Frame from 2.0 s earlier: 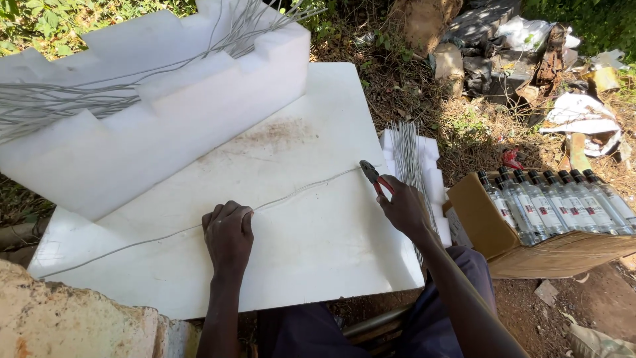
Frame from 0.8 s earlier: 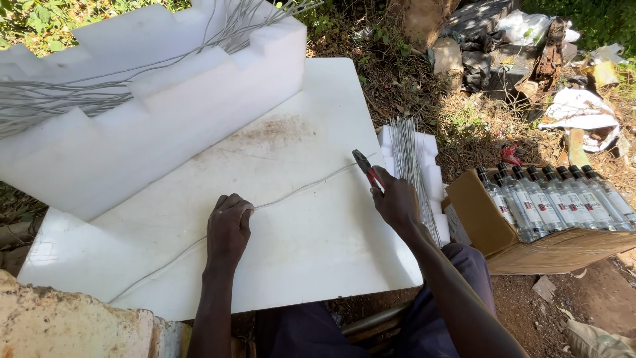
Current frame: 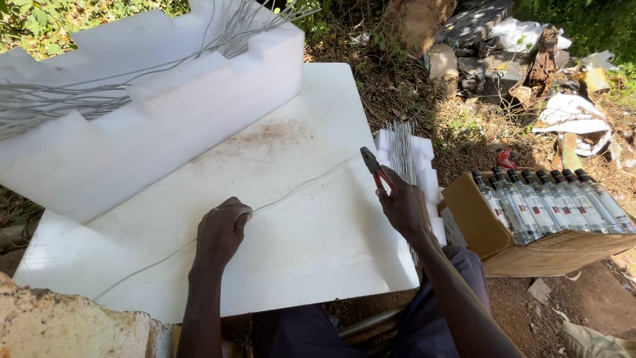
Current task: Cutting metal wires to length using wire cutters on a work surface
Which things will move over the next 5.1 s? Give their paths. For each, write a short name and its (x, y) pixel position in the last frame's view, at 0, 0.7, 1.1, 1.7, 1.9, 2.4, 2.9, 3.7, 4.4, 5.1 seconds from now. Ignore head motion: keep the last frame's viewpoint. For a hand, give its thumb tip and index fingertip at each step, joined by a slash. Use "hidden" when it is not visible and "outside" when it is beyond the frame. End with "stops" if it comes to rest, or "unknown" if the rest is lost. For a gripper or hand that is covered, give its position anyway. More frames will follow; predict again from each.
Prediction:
red-handled pliers: (377, 171) (371, 164) (373, 180) (372, 175) (370, 176) (361, 186) (358, 195) (354, 184) (351, 198) (349, 190)
long gray metal wire: (237, 218) (210, 226) (214, 223) (230, 220) (234, 219) (235, 219) (233, 225) (232, 231) (229, 222) (228, 224)
left hand: (248, 215)/(251, 214) (247, 218)/(248, 215) (246, 215)/(247, 213) (251, 213)/(252, 212) (253, 213)/(252, 213) (255, 214)/(254, 216) (258, 215)/(257, 218) stops
right hand: (378, 192)/(381, 169) (376, 186)/(377, 162) (372, 198)/(376, 176) (374, 198)/(377, 174) (372, 200)/(375, 176) (368, 209)/(365, 184) (368, 218)/(362, 192) (360, 209)/(360, 183) (358, 222)/(354, 195) (355, 217)/(355, 187)

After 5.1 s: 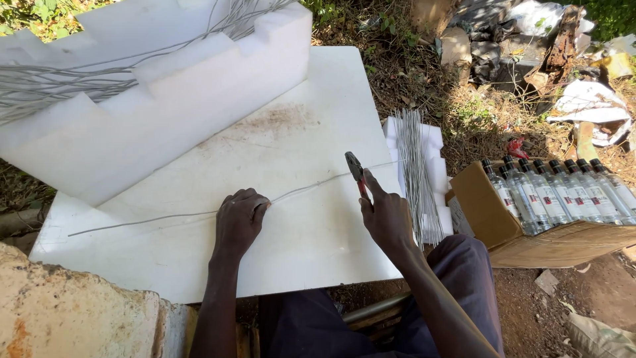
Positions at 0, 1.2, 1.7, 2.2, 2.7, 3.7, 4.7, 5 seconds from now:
red-handled pliers: (359, 176) (348, 193) (355, 192) (360, 192) (355, 191) (354, 173) (353, 192) (376, 188)
long gray metal wire: (237, 208) (236, 206) (240, 207) (251, 200) (256, 197) (241, 199) stops
right hand: (364, 203)/(365, 173) (356, 218)/(353, 187) (358, 217)/(362, 188) (361, 214)/(367, 189) (359, 216)/(362, 188) (361, 201)/(361, 174) (360, 219)/(360, 192) (381, 212)/(380, 186)

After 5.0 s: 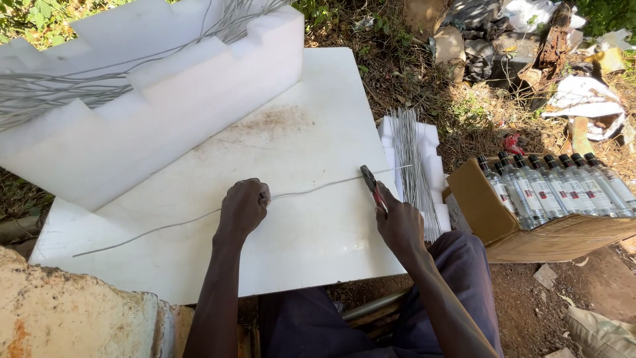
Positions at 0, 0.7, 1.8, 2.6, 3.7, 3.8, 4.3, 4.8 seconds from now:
red-handled pliers: (374, 188) (346, 175) (346, 192) (342, 194) (345, 184) (352, 184) (342, 190) (359, 198)
long gray metal wire: (243, 203) (255, 205) (268, 214) (274, 208) stops
left hand: (264, 203)/(266, 205) (269, 203)/(270, 204) (266, 216)/(270, 217) (277, 204)/(279, 211) (276, 204)/(271, 215) (276, 205)/(272, 214) stops
right hand: (379, 212)/(378, 186) (352, 202)/(355, 174) (354, 216)/(354, 190) (353, 217)/(350, 190) (351, 209)/(352, 183) (357, 210)/(359, 183) (353, 210)/(347, 186) (361, 222)/(367, 200)

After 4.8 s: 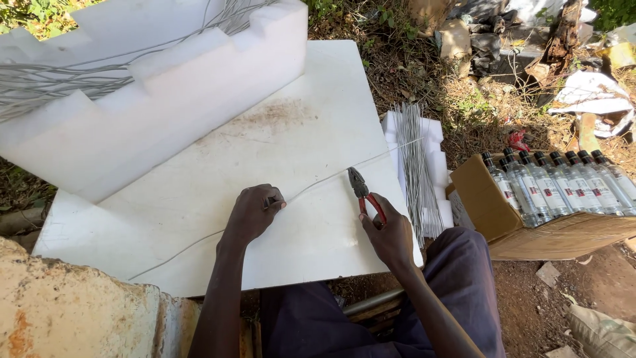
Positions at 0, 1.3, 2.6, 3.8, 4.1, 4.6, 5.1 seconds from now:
red-handled pliers: (364, 194) (345, 202) (356, 197) (366, 193) (357, 186) (346, 182) (344, 165)
long gray metal wire: (278, 206) (283, 206) (292, 209) (297, 191) (299, 187) stops
left hand: (280, 203)/(279, 210) (278, 208)/(275, 219) (274, 220)/(273, 236) (279, 202)/(277, 220) (280, 202)/(278, 220) (283, 209)/(291, 197) (284, 206)/(290, 197)
right hand: (365, 218)/(371, 196) (354, 224)/(352, 200) (360, 219)/(363, 198) (369, 218)/(374, 192) (361, 210)/(365, 185) (349, 205)/(353, 181) (350, 191)/(352, 166)

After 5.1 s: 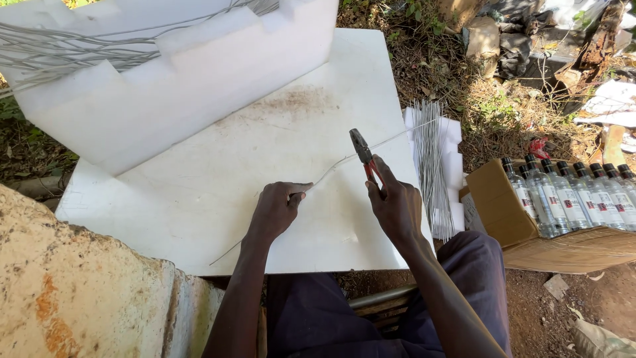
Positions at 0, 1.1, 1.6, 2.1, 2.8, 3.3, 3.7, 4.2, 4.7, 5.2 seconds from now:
red-handled pliers: (367, 158) (373, 158) (369, 159) (366, 170) (381, 161) (371, 169) (364, 178) (364, 180) (372, 177) (373, 175)
long gray metal wire: (321, 177) (321, 182) (322, 183) (322, 185) (325, 183) (326, 183) (327, 178) stops
left hand: (301, 194)/(307, 186) (303, 198)/(309, 190) (304, 197)/(309, 190) (305, 198)/(309, 194) (305, 195)/(308, 194) (304, 193)/(306, 192) (304, 193)/(305, 196) (293, 202)/(293, 210) (295, 206)/(294, 217) (292, 207)/(292, 221)
right hand: (370, 185)/(374, 159) (376, 183)/(380, 155) (373, 188)/(377, 158) (369, 198)/(373, 170) (383, 188)/(388, 161) (375, 196)/(377, 168) (368, 202)/(371, 176) (369, 204)/(371, 178) (375, 200)/(379, 175) (376, 199)/(382, 173)

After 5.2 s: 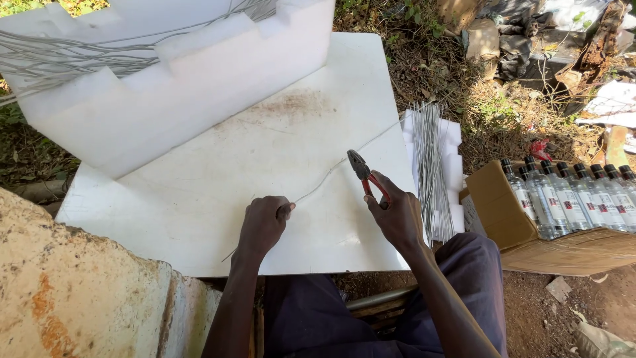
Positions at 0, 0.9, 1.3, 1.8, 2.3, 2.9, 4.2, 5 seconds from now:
red-handled pliers: (366, 175) (362, 178) (362, 164) (366, 169) (358, 175) (352, 199) (377, 162) (401, 184)
long gray metal wire: (325, 178) (332, 180) (333, 181) (336, 179) (340, 176) (329, 175) (323, 163) (317, 157)
right hand: (369, 198)/(375, 173) (369, 202)/(370, 178) (367, 190)/(371, 162) (370, 195)/(372, 167) (365, 202)/(365, 174) (353, 224)/(358, 198) (381, 174)/(379, 164) (414, 206)/(386, 182)

